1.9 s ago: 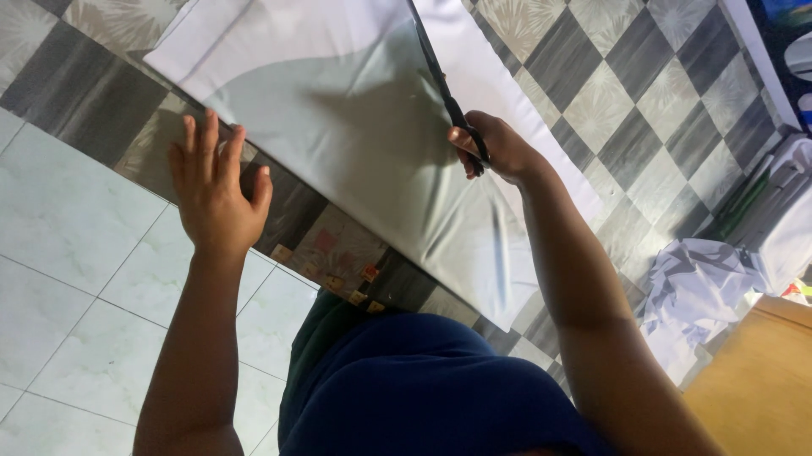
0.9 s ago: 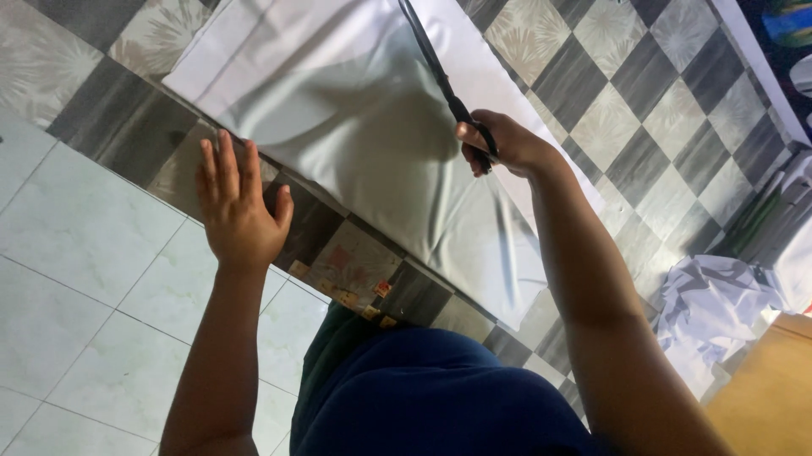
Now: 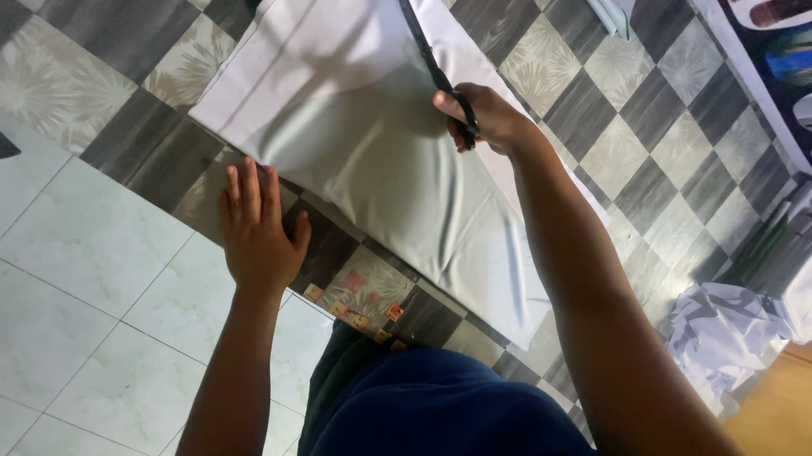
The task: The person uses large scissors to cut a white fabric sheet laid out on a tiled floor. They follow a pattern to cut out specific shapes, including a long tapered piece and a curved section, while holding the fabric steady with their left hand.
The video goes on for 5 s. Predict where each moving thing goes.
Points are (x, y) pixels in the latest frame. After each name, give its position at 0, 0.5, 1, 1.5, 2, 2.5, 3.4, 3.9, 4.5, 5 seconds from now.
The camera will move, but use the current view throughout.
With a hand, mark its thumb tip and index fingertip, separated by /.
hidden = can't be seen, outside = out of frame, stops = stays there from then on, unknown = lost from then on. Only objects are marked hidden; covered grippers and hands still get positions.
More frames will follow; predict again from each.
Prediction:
large black-handled scissors: (435, 71) (432, 63) (412, 36) (401, 16) (392, 3) (558, 183) (696, 359) (608, 399) (599, 339) (594, 328)
gray and white fabric panel: (381, 158) (381, 158) (381, 158) (381, 158) (381, 158) (381, 158) (420, 175) (441, 215) (406, 184) (406, 184)
left hand: (306, 214)/(272, 172) (300, 208)/(270, 165) (301, 209)/(269, 166) (299, 210)/(268, 168) (299, 209)/(268, 166) (306, 214)/(272, 169) (504, 311)/(502, 309) (568, 312)/(582, 306) (574, 273)/(597, 245) (577, 274)/(599, 243)
right hand: (431, 90)/(446, 118) (428, 90)/(444, 109) (404, 58)/(419, 70) (384, 17)/(396, 47) outside/(384, 27) (536, 235)/(573, 212) (657, 382)/(666, 378) (604, 421)/(584, 422) (593, 351)/(571, 354) (583, 340)/(570, 348)

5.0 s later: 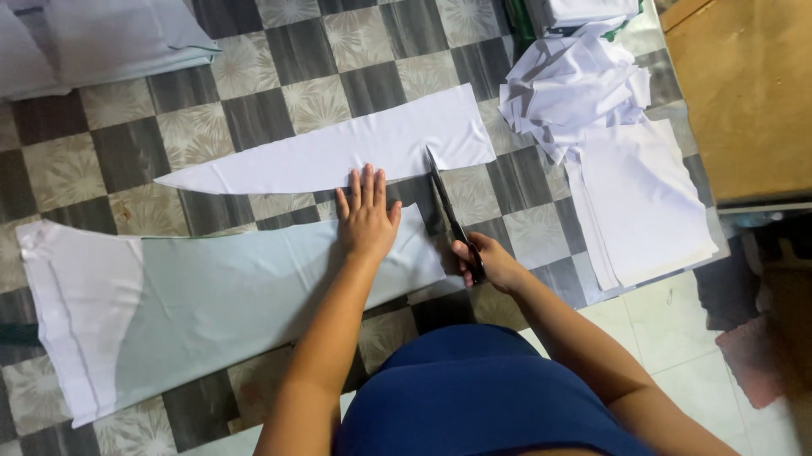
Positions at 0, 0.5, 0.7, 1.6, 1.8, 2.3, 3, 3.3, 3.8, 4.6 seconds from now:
large black-handled scissors: (453, 223) (438, 193) (437, 186) (447, 152) (475, 160) (472, 225) (453, 229) (441, 210) (436, 197) (416, 153)
tapered white fabric strip: (355, 151) (339, 153) (337, 154) (310, 159) (312, 158) (315, 156) (355, 145) (350, 148) (349, 147) (323, 153)
small white fabric piece: hidden hidden hidden (461, 125) (477, 126) (479, 118) stops
left hand: (399, 204)/(381, 171) (399, 203)/(380, 172) (399, 203)/(379, 171) (398, 203)/(378, 172) (397, 204)/(381, 172) (424, 183)/(426, 154) (340, 197)/(330, 169) (325, 204)/(310, 176) stops
right hand: (449, 243)/(460, 253) (433, 207)/(443, 225) (431, 202)/(440, 215) (441, 169)/(450, 180) (464, 176)/(474, 189) (476, 245)/(477, 259) (454, 250)/(464, 259) (440, 228)/(451, 240) (435, 214)/(442, 227) (410, 168)/(424, 181)

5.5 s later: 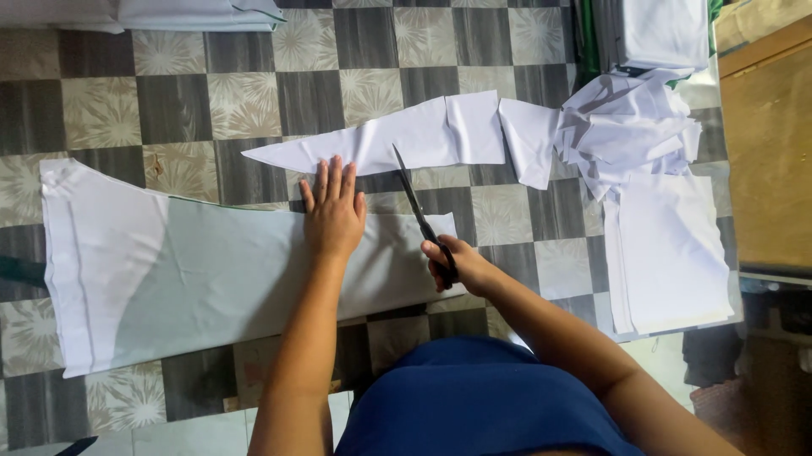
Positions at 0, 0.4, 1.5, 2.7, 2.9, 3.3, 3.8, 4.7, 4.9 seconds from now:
large black-handled scissors: (424, 224) (420, 219) (440, 180) (687, 290) (658, 297) (617, 294) (568, 314) (478, 243) (481, 201)
gray and white fabric panel: (235, 269) (235, 269) (235, 269) (235, 269) (235, 269) (262, 265) (306, 275) (290, 276) (300, 272)
tapered white fabric strip: (362, 144) (359, 144) (327, 151) hidden hidden hidden hidden hidden hidden
left hand: (361, 195)/(353, 165) (361, 194)/(353, 164) (365, 191)/(351, 163) (649, 113)/(674, 70) (559, 206)/(566, 171) (459, 277)/(445, 246) (532, 264)/(523, 226) (133, 214)/(122, 187) (120, 194)/(108, 170)
right hand: (420, 243)/(432, 258) (415, 241)/(431, 253) (436, 212)/(446, 221) (681, 334)/(668, 329) (650, 336)/(648, 330) (615, 341)/(616, 328) (567, 365)/(571, 345) (462, 295)/(492, 286) (464, 251)/(493, 239)

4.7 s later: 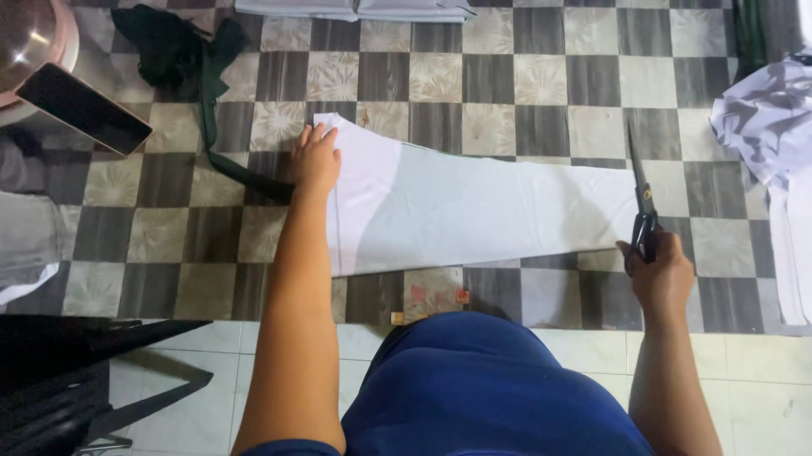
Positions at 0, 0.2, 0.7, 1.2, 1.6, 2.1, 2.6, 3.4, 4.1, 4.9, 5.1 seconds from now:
large black-handled scissors: (643, 196) (645, 162) (628, 145) (628, 148) (627, 149) (629, 147) (630, 148) (631, 145) (631, 146) (625, 151) (600, 174)
gray and white fabric panel: (463, 209) (468, 210) (461, 202) (465, 202) (466, 202) (465, 200) (466, 201) (465, 202) (464, 201) (468, 191) (463, 198)
left hand: (338, 152)/(335, 129) (330, 137)/(327, 117) (319, 125)/(318, 121) (333, 122)/(336, 109) (337, 120)/(341, 118) (334, 121)/(336, 121) (329, 122)/(331, 120) (324, 123)/(325, 120) (318, 116)/(320, 115) (381, 164)/(382, 147) (359, 201)/(362, 179)
right hand: (621, 246)/(653, 240) (621, 209)/(654, 199) (623, 196)/(638, 178) (623, 201)/(637, 180) (622, 202)/(637, 180) (624, 200)/(638, 181) (622, 199)/(640, 180) (612, 190)/(637, 180) (624, 199)/(638, 180) (605, 196)/(635, 189) (582, 220)/(600, 214)

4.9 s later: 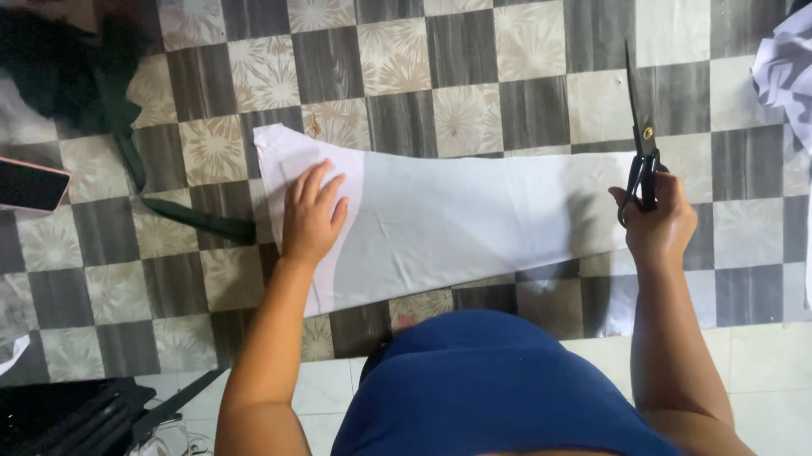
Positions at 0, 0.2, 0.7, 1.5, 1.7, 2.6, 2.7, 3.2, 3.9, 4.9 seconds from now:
large black-handled scissors: (642, 137) (609, 179) (408, 384) (333, 376) (333, 373) (331, 368) (330, 369) (327, 365) (329, 337) (321, 337)
gray and white fabric panel: (450, 218) (446, 221) (434, 242) (369, 255) (367, 255) (364, 255) (365, 255) (365, 252) (362, 249) (352, 249)
left hand: (345, 197)/(342, 177) (329, 237)/(328, 213) (300, 327)/(301, 309) (293, 324)/(288, 322) (291, 324)/(287, 322) (291, 323)/(286, 321) (291, 323)/(286, 321) (293, 321)/(287, 320) (289, 323)/(283, 321) (286, 320)/(281, 319)
right hand: (615, 193)/(652, 184) (586, 235)/(609, 226) (403, 433)/(413, 431) (316, 413)/(330, 409) (316, 409)/(332, 406) (314, 403)/(326, 406) (312, 402)/(324, 407) (310, 400)/(321, 404) (313, 371)/(321, 375) (302, 369)/(311, 375)

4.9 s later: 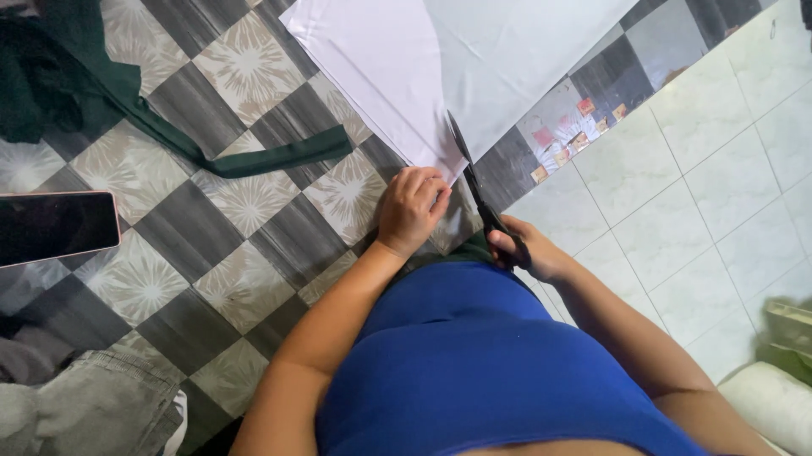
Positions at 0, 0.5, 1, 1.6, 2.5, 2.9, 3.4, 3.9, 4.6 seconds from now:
large black-handled scissors: (480, 199) (464, 176) (460, 176) (458, 169) (455, 147) (456, 139) (456, 116) stops
gray and white fabric panel: (488, 53) (481, 46) (478, 43) (480, 37) (488, 32) (492, 27) stops
right hand: (486, 233)/(489, 243) (465, 204)/(468, 218) (456, 205)/(458, 219) (457, 194)/(456, 213) (446, 167)/(449, 189) (458, 160)/(456, 186) (457, 132)/(461, 160) (458, 144)/(466, 162) (463, 130)/(466, 160)

